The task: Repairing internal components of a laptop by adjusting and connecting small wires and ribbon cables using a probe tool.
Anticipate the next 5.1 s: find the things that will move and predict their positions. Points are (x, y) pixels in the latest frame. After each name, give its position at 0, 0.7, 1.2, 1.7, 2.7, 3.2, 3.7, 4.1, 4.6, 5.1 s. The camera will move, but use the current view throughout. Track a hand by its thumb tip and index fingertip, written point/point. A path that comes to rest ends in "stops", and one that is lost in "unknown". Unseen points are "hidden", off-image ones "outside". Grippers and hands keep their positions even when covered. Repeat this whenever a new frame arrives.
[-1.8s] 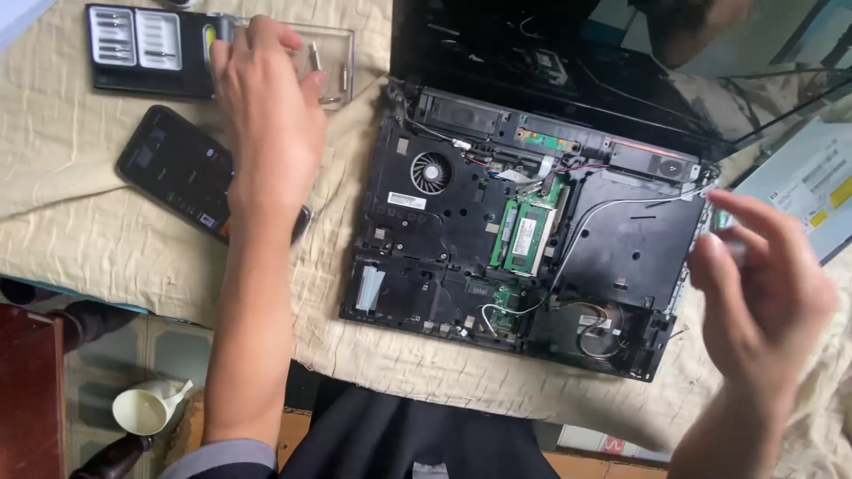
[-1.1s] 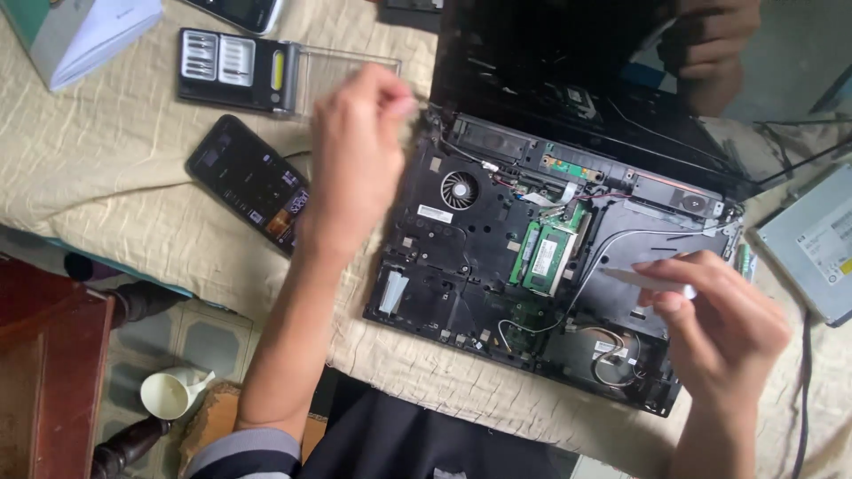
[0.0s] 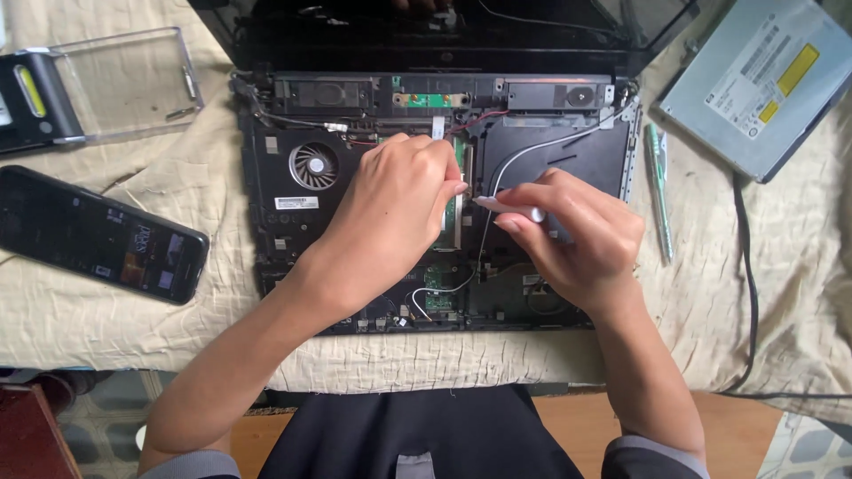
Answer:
white precision screwdriver: (507, 208) (516, 212) (507, 224) (485, 220) (481, 205) stops
left hand: (461, 183)/(449, 189) (436, 169)/(453, 174) (452, 194)/(467, 191) (456, 185)/(454, 196) (435, 176)/(449, 182) (442, 181)/(449, 182) (432, 176)/(449, 185) (443, 185)/(450, 181) stops
right hand: (503, 216)/(511, 199) (493, 215)/(510, 201) (477, 231)/(502, 208) (464, 232)/(488, 215) (465, 212)/(482, 193) (463, 212)/(481, 196) (466, 209)/(481, 193) (463, 213)/(479, 194) stops

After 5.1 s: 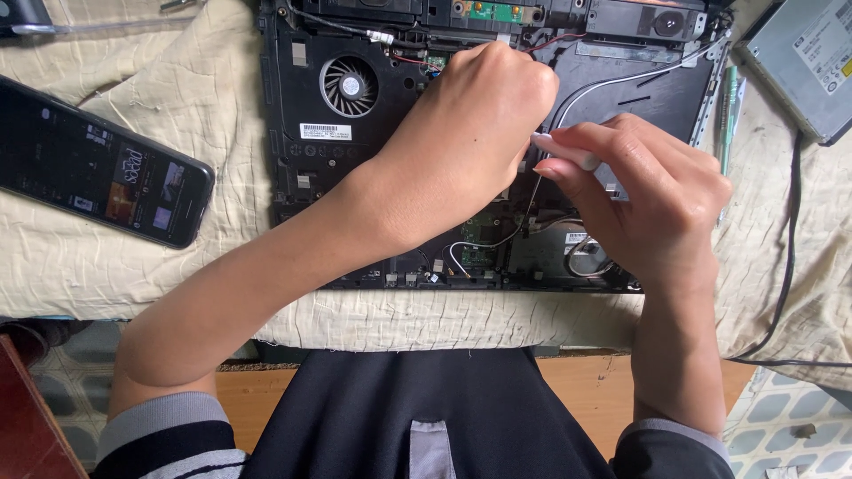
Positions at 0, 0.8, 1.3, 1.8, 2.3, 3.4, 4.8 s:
white precision screwdriver: (564, 152) (562, 152) (562, 155) (562, 153) (560, 152) (566, 154) (563, 181)
left hand: (501, 121)/(511, 123) (502, 125)/(510, 122) (503, 127)/(507, 122) (479, 115)/(510, 122) (496, 122)/(509, 120) (517, 121)/(522, 126) (488, 110)/(524, 129)
right hand: (542, 156)/(557, 138) (538, 158)/(553, 140) (541, 163)/(557, 141) (538, 160)/(551, 138) (538, 158)/(550, 140) (542, 162)/(555, 139) (537, 183)/(557, 164)

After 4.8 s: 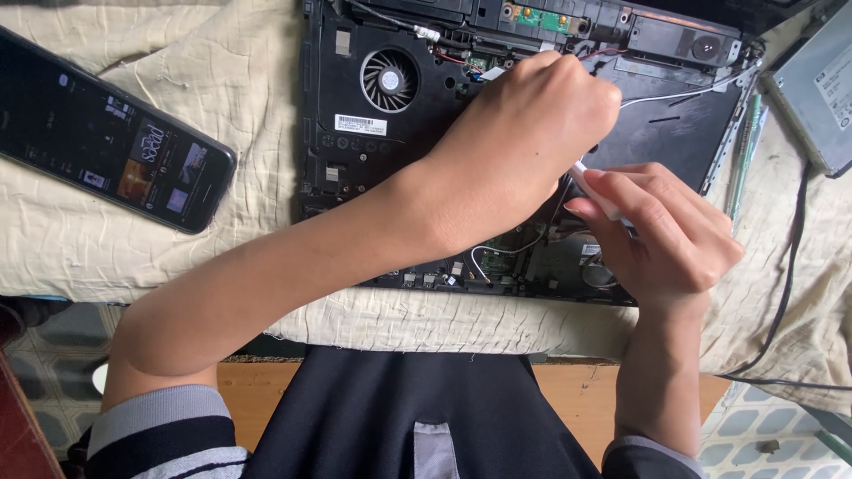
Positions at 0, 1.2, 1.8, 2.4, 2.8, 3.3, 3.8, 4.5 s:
white precision screwdriver: (598, 194) (593, 184) (599, 164) (602, 162) (613, 155) (605, 152) stops
left hand: (521, 117)/(558, 140) (531, 107)/(547, 127) (584, 107)/(599, 107) (596, 101)/(596, 108) (585, 107)/(599, 110) stops
right hand: (572, 194)/(593, 177) (579, 202)/(599, 181) (587, 195)/(604, 179) (593, 199)/(611, 175) (609, 192)/(621, 171) (597, 186)/(614, 174) stops

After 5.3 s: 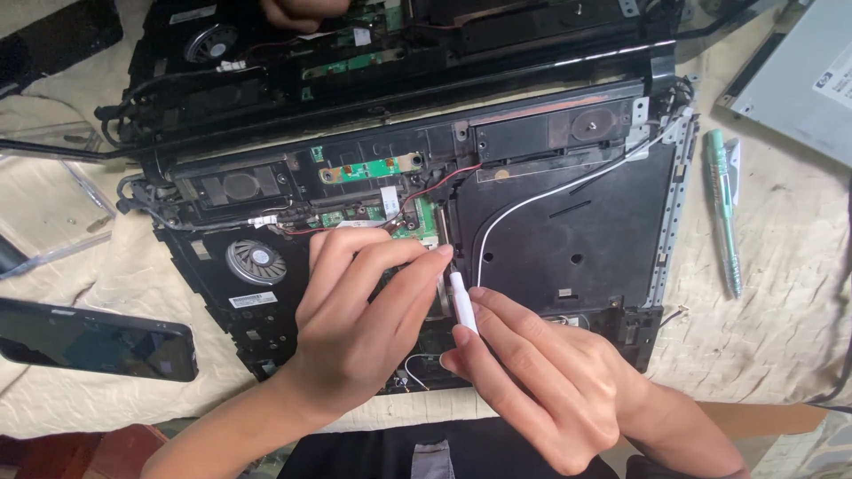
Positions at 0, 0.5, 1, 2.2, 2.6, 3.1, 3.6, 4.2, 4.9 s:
white precision screwdriver: (463, 306) (464, 307) (466, 306) (448, 329) (455, 323) (454, 323) (473, 311) (495, 295) (485, 305)
small metal screwdriver bit: hidden hidden hidden outside (69, 192) stops
left hand: (434, 248)/(440, 253) (411, 251)/(441, 265) (423, 245)/(442, 263) outside outside outside outside outside outside
right hand: (453, 354)/(473, 333) (453, 354)/(473, 333) (455, 351)/(475, 333) (455, 359)/(445, 337) (465, 351)/(453, 330) (466, 361)/(454, 336) (485, 341)/(478, 318) (503, 326)/(496, 294) (496, 331)/(488, 309)

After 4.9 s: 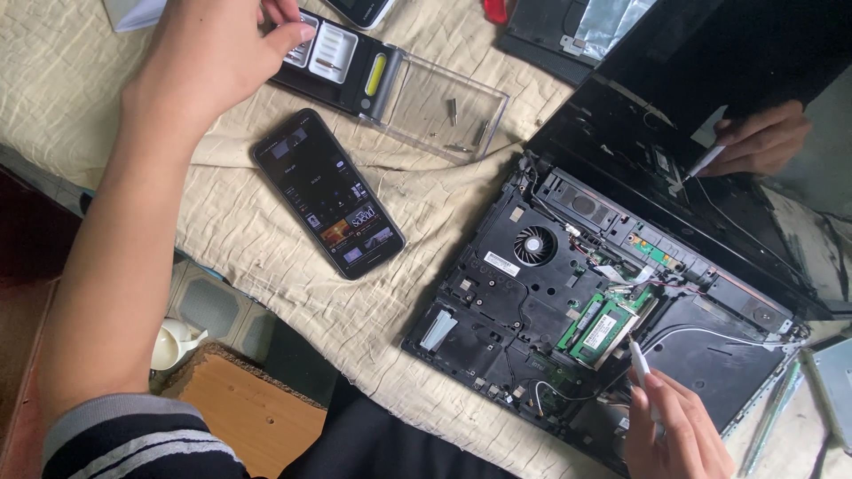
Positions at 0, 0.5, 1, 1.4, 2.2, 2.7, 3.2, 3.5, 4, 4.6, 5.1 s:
white precision screwdriver: (642, 367) (642, 369) (650, 370) (672, 367) (696, 371) stops
small metal screwdriver bit: hidden (296, 31) (429, 139) (555, 240) (654, 279) (669, 301) (684, 323) (694, 337) hidden hidden hidden
left hand: (304, 30)/(289, 23) (302, 33)/(291, 32) outside/(345, 10) (547, 242)/(558, 229) (646, 273)/(632, 274) (606, 262)/(635, 275) (708, 309)/(721, 311) (695, 334)/(692, 325) (696, 329)/(666, 327) (681, 326)/(668, 327) (687, 327)/(669, 327)
right hand: (633, 391)/(649, 370) (631, 395)/(647, 374) (646, 391)/(654, 383) (663, 387)/(675, 380) (678, 389)/(698, 386) (679, 389)/(700, 384) (686, 392)/(702, 385) (684, 389)/(700, 383) (682, 389)/(699, 383) (687, 391)/(700, 385) (680, 387)/(695, 381)

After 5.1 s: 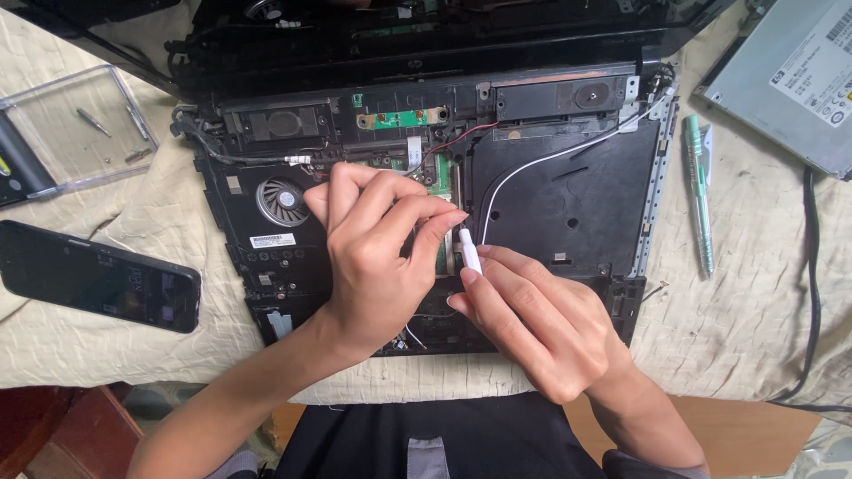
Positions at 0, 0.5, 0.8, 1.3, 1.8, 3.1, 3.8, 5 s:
left hand: (466, 204)/(447, 217) (459, 200)/(448, 217) (454, 201)/(448, 217) (452, 197)/(447, 215) (441, 195)/(438, 214) (445, 200)/(448, 217) (458, 208)/(445, 223) (414, 213)/(441, 243)
right hand: (460, 294)/(476, 277) (456, 289)/(472, 271) (457, 279)/(468, 271) (458, 279)/(472, 268) (454, 263)/(473, 249) (451, 278)/(458, 268) (459, 276)/(469, 267) (479, 288)/(475, 277)

